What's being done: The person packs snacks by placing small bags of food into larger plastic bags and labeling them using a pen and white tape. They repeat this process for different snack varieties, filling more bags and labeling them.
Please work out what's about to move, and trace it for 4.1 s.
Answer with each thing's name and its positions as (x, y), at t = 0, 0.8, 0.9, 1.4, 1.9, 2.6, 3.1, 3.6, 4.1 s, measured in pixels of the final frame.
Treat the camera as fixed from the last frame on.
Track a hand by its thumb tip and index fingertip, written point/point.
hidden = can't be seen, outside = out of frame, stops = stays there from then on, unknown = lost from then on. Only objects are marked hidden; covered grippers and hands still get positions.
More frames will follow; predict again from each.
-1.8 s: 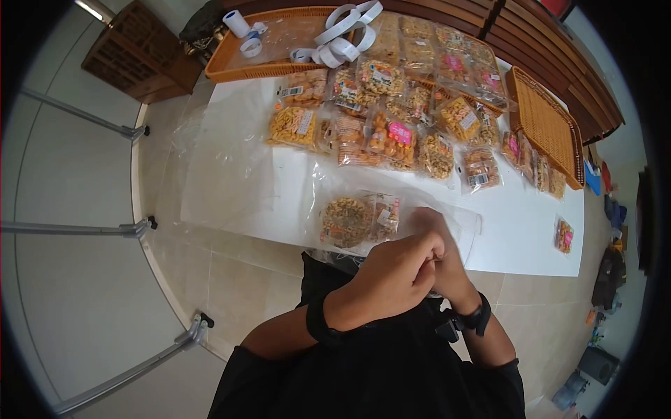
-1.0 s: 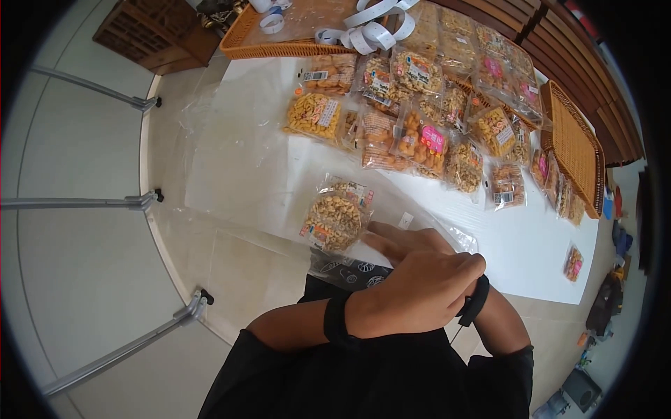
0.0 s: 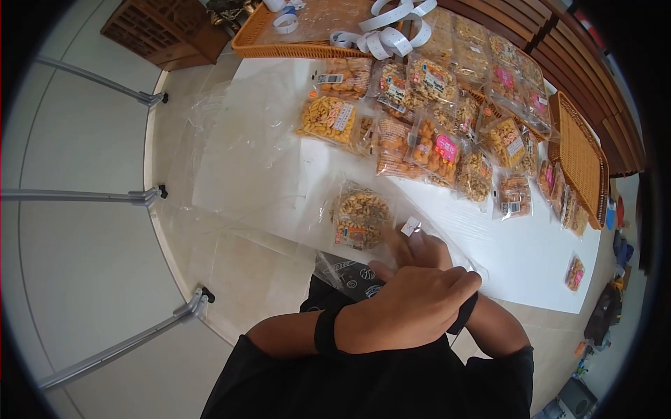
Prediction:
large clear plastic bag: (393, 237) (392, 237) (391, 236) (396, 235) (421, 241) (413, 241) (405, 235) (410, 235) (426, 243)
round puffed grain snack pack: (362, 218) (362, 208) (363, 208) (373, 200) stops
orange snack pack with pink label: (436, 152) (436, 152) (436, 152) (436, 152) (436, 152) (435, 148) (406, 153) (406, 151) (523, 315)
left hand: (456, 302)/(469, 283) (456, 305)/(470, 286) (456, 304)/(471, 285) (454, 315)/(470, 299) (468, 301)/(478, 289) (455, 292)/(467, 276) (451, 293)/(464, 277) (453, 292)/(467, 278) (461, 289)/(477, 271)
right hand: (383, 270)/(381, 223) (382, 295)/(360, 268) (390, 296)/(359, 272) (377, 264)/(368, 232) (398, 271)/(380, 251) (448, 180)/(445, 116) (418, 181)/(413, 114) (411, 175)/(406, 102) (542, 336)/(510, 266)

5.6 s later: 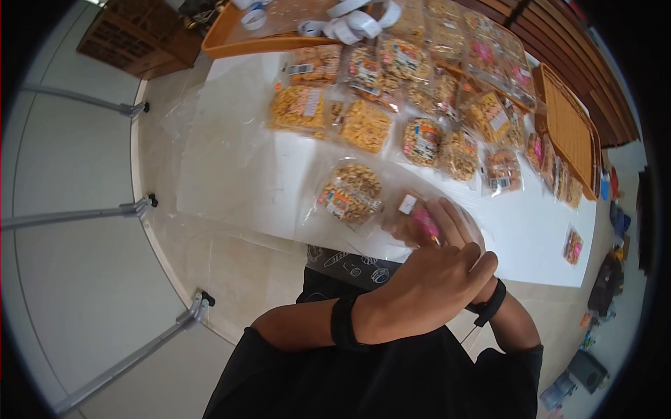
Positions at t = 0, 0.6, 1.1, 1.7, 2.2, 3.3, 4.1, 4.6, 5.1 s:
large clear plastic bag: (390, 218) (435, 217) (428, 210) (438, 219) (454, 226) (454, 220) (450, 229) (445, 227) (438, 226)
orange snack pack with pink label: (417, 222) (415, 204) stops
round nut snack pack with colorful label: (459, 155) (459, 155) (466, 144) (529, 182) (538, 219) (580, 187) (564, 179) (569, 182) (489, 283)
left hand: (462, 279)/(474, 262) (453, 268)/(465, 257) (459, 261)/(472, 248) (456, 265)/(469, 254) (451, 263)/(462, 253) (453, 267)/(464, 252) (454, 277)/(466, 267) (453, 275)/(460, 267) (457, 261)/(464, 253)
right hand: (424, 241)/(431, 203) (512, 209)/(516, 193) (464, 170)/(449, 148) (529, 205)/(549, 194) (543, 230)/(557, 204) (590, 183)/(585, 176) (555, 199)/(580, 166) (567, 202)/(574, 174) (495, 305)/(512, 271)

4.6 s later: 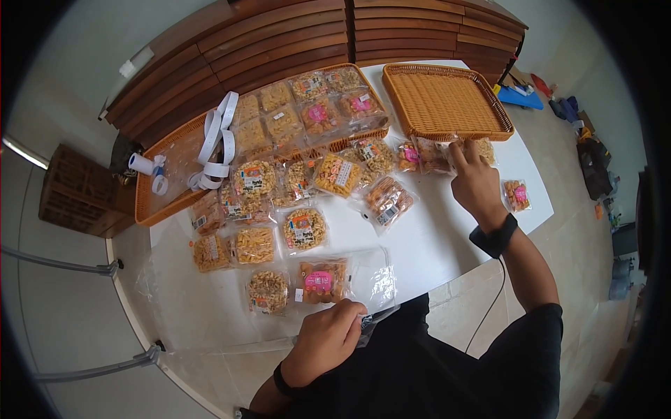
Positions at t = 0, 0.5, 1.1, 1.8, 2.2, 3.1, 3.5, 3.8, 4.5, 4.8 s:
large clear plastic bag: (329, 291) (320, 294) (298, 303) (291, 305) (306, 304) (306, 313) (303, 310) (302, 308) stops
round nut snack pack with colorful label: (457, 155) (410, 303) (380, 301) (350, 297) (353, 313) (318, 329) (311, 324) stops
left hand: (359, 320)/(360, 312) (354, 309)/(354, 302) (373, 312)/(368, 301) (361, 331)/(357, 312) (282, 363)/(282, 359) (281, 346)/(308, 346) (281, 343)/(311, 344) (276, 351)/(295, 347) (259, 351)/(255, 345) (274, 339)/(272, 319)
right hand: (464, 175)/(453, 147) (417, 321)/(430, 280) (372, 316)/(371, 287) (356, 297)/(350, 284) (354, 313)/(358, 277) (330, 330)/(336, 318) (329, 319)/(330, 307) (350, 308)/(354, 303) (335, 322)/(347, 315) (336, 322)/(341, 314)

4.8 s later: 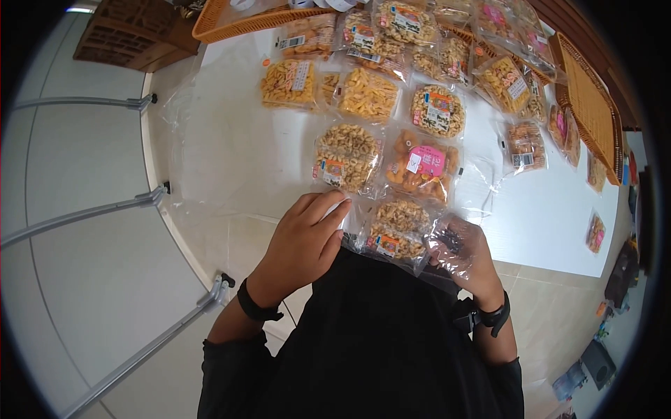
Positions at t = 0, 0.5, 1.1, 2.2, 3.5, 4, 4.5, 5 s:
large clear plastic bag: (401, 201) (400, 198) (400, 194) (398, 197) (384, 203) stops
round nut snack pack with colorful label: (398, 229) (400, 231) (403, 232) (403, 232) (396, 237) (381, 235) (368, 228) (362, 226)
left hand: (338, 231)/(350, 203) (331, 243)/(342, 209) (340, 234)/(356, 201) (340, 236)/(353, 214) (297, 234)/(308, 246) (293, 233)/(307, 247) (292, 230)/(304, 245) (289, 230)/(299, 245)
right hand: (427, 246)/(434, 238) (426, 242)/(434, 239) (429, 235)/(434, 234) (428, 240)/(448, 256) (429, 239)/(431, 249) (412, 259)/(419, 257) (413, 260)/(405, 241) (419, 254)/(404, 227)

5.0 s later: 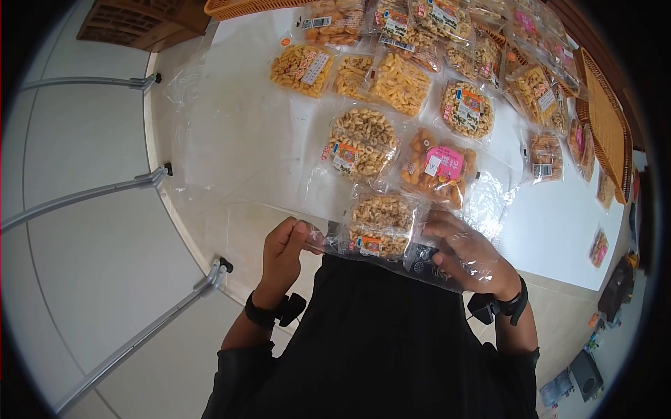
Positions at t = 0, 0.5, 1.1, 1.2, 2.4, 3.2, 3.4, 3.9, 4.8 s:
round nut snack pack with colorful label: (381, 224) (371, 225) (375, 226) (374, 225) (360, 223) (340, 214) stops
left hand: (300, 223)/(310, 239) (299, 221)/(310, 238) (297, 222)/(306, 231) (300, 223)/(311, 233) (295, 221)/(305, 231) (292, 218)/(309, 220) (308, 233)/(306, 215) (317, 234)/(307, 219) (294, 246)/(283, 248)
right hand: (436, 257)/(424, 229) (433, 268)/(415, 232) (430, 238)/(422, 211) (431, 228)/(422, 206) (408, 240)/(405, 225) (403, 245)/(398, 230) (409, 246)/(390, 225) (413, 239)/(388, 220) (454, 243)/(445, 228)

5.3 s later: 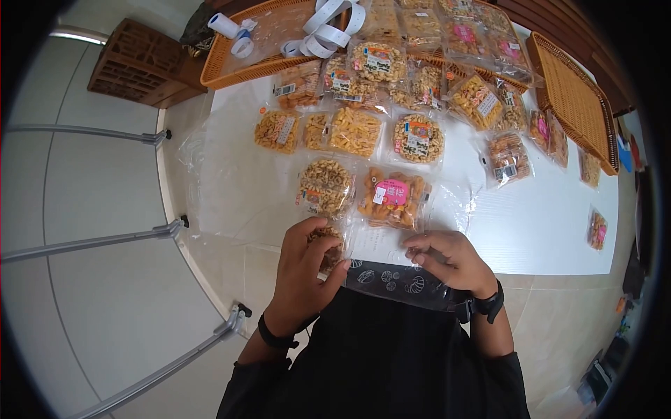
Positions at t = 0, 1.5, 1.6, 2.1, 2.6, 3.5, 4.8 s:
brown snack pack with pink label: (550, 136) (550, 136) (550, 136) (550, 136) (550, 136) (550, 136) (571, 170)
left hand: (338, 260)/(334, 241) (339, 258)/(334, 240) (342, 264)/(336, 246) (391, 281)/(395, 258) (407, 305)/(429, 250) (331, 284)/(327, 227) (332, 276)/(324, 226)
right hand: (419, 257)/(408, 246) (418, 258)/(407, 247) (419, 257)/(407, 246) (419, 259)/(409, 245) (421, 259)/(415, 245) (561, 192)/(562, 186) (564, 187)/(577, 156)

